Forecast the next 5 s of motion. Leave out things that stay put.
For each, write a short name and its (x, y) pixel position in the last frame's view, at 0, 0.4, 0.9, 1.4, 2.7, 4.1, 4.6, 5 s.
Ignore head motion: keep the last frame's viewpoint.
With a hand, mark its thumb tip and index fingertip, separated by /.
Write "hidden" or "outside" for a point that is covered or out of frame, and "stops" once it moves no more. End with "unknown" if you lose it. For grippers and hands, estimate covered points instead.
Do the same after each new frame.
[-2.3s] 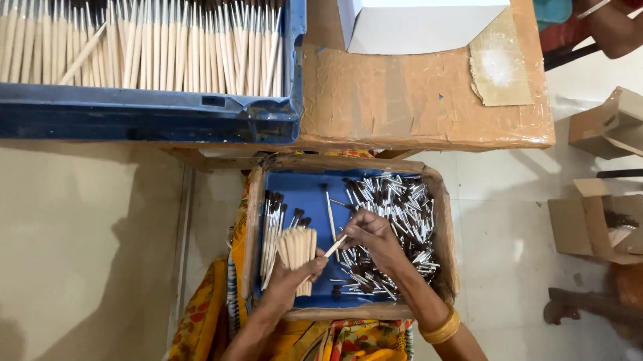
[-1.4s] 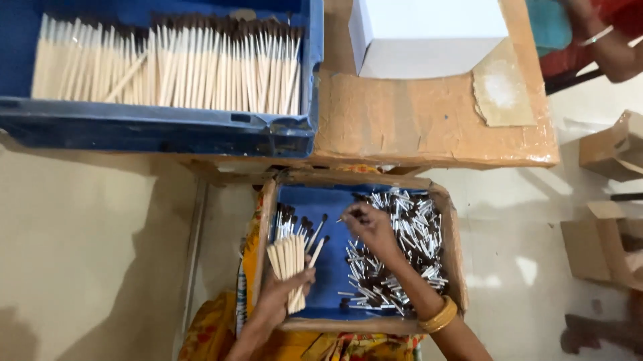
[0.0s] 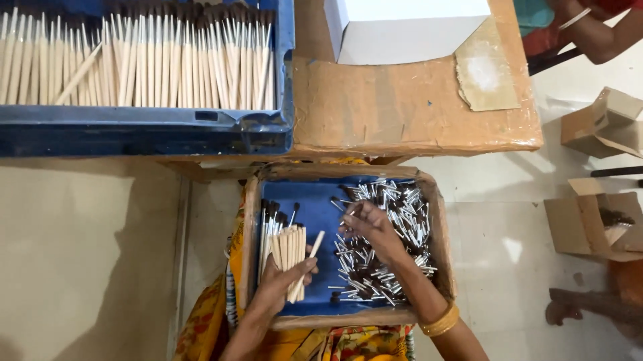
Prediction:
bundle of wooden brush handles: (290, 256) (297, 255) (286, 269) (292, 257) (281, 269) (270, 272) (282, 264) (295, 273)
brush head with metal ferrule: (348, 218) (344, 233) (331, 248) hidden hidden hidden hidden hidden
brush head with metal ferrule: hidden hidden hidden hidden hidden hidden (335, 234) (324, 249)
left hand: (311, 261)/(307, 252) (321, 262)/(318, 251) (302, 278)/(296, 264) (315, 264)/(316, 259) (298, 282)/(297, 279) (290, 277)/(289, 275) (303, 267)/(306, 263) (303, 276)/(303, 263)
right hand: (347, 217)/(346, 214) (342, 229)/(343, 230) (331, 207)/(336, 197) (343, 224)/(343, 226) (349, 209)/(344, 198) (325, 206)/(325, 199) (336, 226)/(333, 230) (334, 230)/(329, 236)

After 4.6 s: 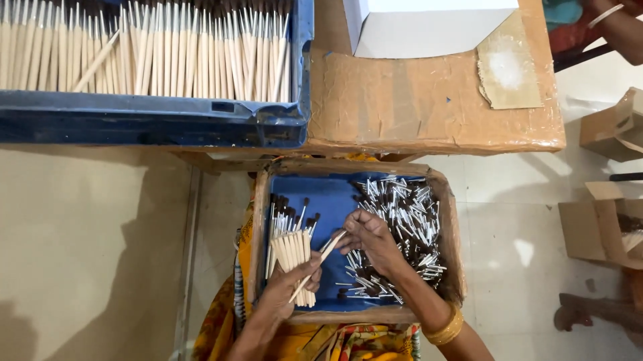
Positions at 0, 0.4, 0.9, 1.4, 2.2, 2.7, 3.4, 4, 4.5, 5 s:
bundle of wooden brush handles: (294, 258) (306, 267) (288, 265) (303, 250) (295, 261) (309, 253) (288, 262) (305, 254) (297, 268) (292, 262)
brush head with metal ferrule: (349, 230) (336, 245) (337, 238) hidden hidden hidden hidden hidden hidden hidden
brush head with metal ferrule: hidden hidden hidden (358, 224) (342, 238) hidden hidden hidden hidden hidden
brush head with metal ferrule: hidden hidden hidden hidden hidden (358, 232) (340, 235) hidden hidden hidden
left hand: (316, 262)/(318, 257) (314, 270)/(315, 258) (305, 271)/(306, 267) (325, 254)/(327, 250) (312, 267)/(309, 259) (331, 257)/(332, 252) (306, 266)/(306, 265) (330, 260)/(328, 253) (309, 272)/(305, 262) (309, 269)/(308, 255)
right hand: (350, 221)/(346, 226) (347, 226)/(341, 232) (360, 192)/(360, 186) (362, 219)/(357, 219) (367, 190)/(371, 185) (359, 225)/(356, 226) (355, 195)/(351, 184) (353, 223)/(350, 227) (369, 197)/(366, 182) (360, 197)/(361, 190)

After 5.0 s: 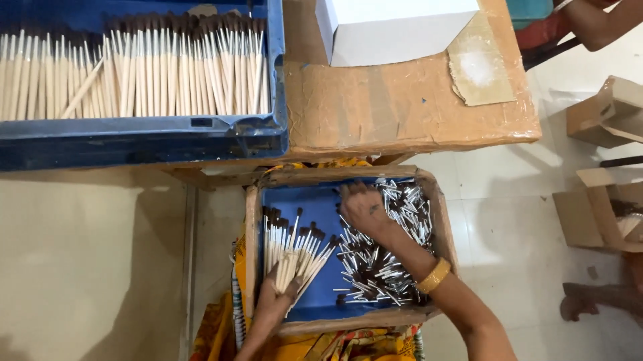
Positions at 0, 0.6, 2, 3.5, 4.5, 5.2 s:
bundle of wooden brush handles: (285, 273) (295, 264) (297, 265) (287, 279) (312, 280) (287, 266)
left hand: (302, 279)/(301, 265) (318, 268)/(319, 265) (322, 270)/(321, 265) (300, 282)/(299, 276) (316, 280)/(314, 270) (307, 265)/(311, 257)
right hand: (348, 204)/(348, 197) (342, 235)/(343, 238) (342, 236)/(342, 233) (345, 208)/(339, 199) (333, 243)/(333, 245) (337, 223)/(335, 221)

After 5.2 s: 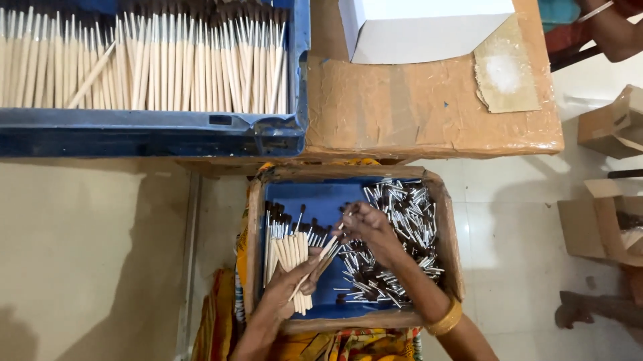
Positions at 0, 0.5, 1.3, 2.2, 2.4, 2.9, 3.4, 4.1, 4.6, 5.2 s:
bundle of wooden brush handles: (293, 261) (317, 275) (292, 259) (318, 278) (297, 279) (296, 263) (314, 273) (302, 261) (307, 266) (304, 269)
brush head with metal ferrule: hidden hidden (349, 213) (334, 254) (336, 254) hidden hidden hidden hidden hidden
brush head with metal ferrule: hidden hidden hidden hidden hidden (350, 231) (333, 246) hidden hidden hidden
brush head with metal ferrule: hidden hidden hidden hidden hidden hidden hidden (350, 228) (346, 247) hidden
left hand: (314, 261)/(318, 252) (317, 277)/(323, 259) (309, 264)/(309, 259) (306, 283)/(313, 261) (306, 282)/(309, 267) (316, 263)/(321, 256) (315, 275)/(313, 261) (321, 262)/(329, 255) (325, 270)/(328, 267) (299, 281)/(300, 257)
right hand: (347, 219)/(344, 217) (342, 239)/(342, 240) (351, 215)/(349, 212) (340, 242)/(341, 242) (362, 214)/(359, 203) (357, 223)/(353, 224) (335, 232)/(336, 227) (356, 220)/(351, 224) (347, 241)/(345, 245) (361, 201)/(359, 192)

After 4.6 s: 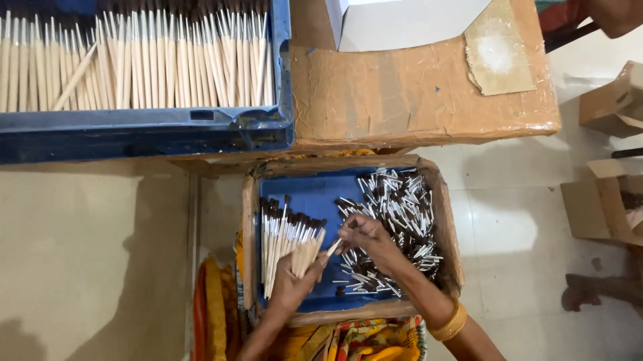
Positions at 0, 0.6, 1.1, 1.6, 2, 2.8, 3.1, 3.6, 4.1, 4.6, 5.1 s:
bundle of wooden brush handles: (304, 258) (302, 261) (296, 248) (299, 247) (289, 256) (301, 252) (302, 258) (289, 253) (294, 254) (302, 263) (294, 252)
brush head with metal ferrule: hidden hidden (354, 187) (345, 221) hidden hidden hidden hidden hidden hidden hidden
brush head with metal ferrule: hidden hidden hidden hidden hidden hidden hidden (341, 212) (343, 225) (334, 236) hidden
left hand: (323, 261)/(325, 258) (298, 273)/(297, 249) (313, 246)/(320, 235) (320, 247)/(325, 241) (297, 259)/(295, 248) (323, 258)/(326, 254) (295, 265)/(296, 243) (306, 250)/(312, 241) (317, 255)/(319, 247) (299, 269)/(302, 250) (310, 257)/(317, 247)
right hand: (343, 232)/(341, 235) (357, 190)/(354, 182) (363, 196)/(365, 189) (349, 212)/(346, 215) (334, 240)/(328, 226) (342, 225)/(341, 227) (341, 211)/(341, 205) (345, 209)/(343, 208) (342, 221)/(340, 224) (337, 206)/(348, 202) (347, 207)/(343, 211)

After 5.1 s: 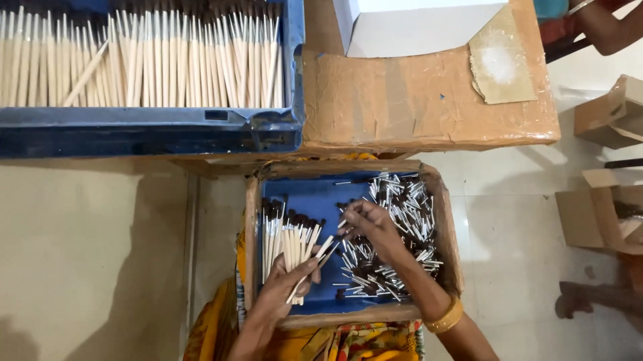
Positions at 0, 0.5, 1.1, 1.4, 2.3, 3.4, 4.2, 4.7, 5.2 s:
bundle of wooden brush handles: (296, 257) (309, 263) (292, 256) (300, 260) (304, 254) (289, 255) (316, 272) (306, 268) (291, 268)
brush head with metal ferrule: (344, 223) (332, 235) hidden hidden hidden hidden hidden hidden hidden
left hand: (313, 262)/(319, 252) (303, 269)/(304, 259) (308, 253)/(318, 244) (318, 261)/(323, 252) (318, 253)/(327, 250) (299, 258)/(296, 243) (315, 274)/(319, 257) (318, 269)/(320, 260) (299, 275)/(303, 265)
right hand: (350, 213)/(346, 216) (333, 225)/(333, 226) (345, 212)/(341, 213) (340, 229)/(339, 234) (350, 217)/(346, 219) (349, 205)/(351, 197) (339, 235)/(340, 243) (340, 232)/(337, 233) (348, 221)/(337, 212)

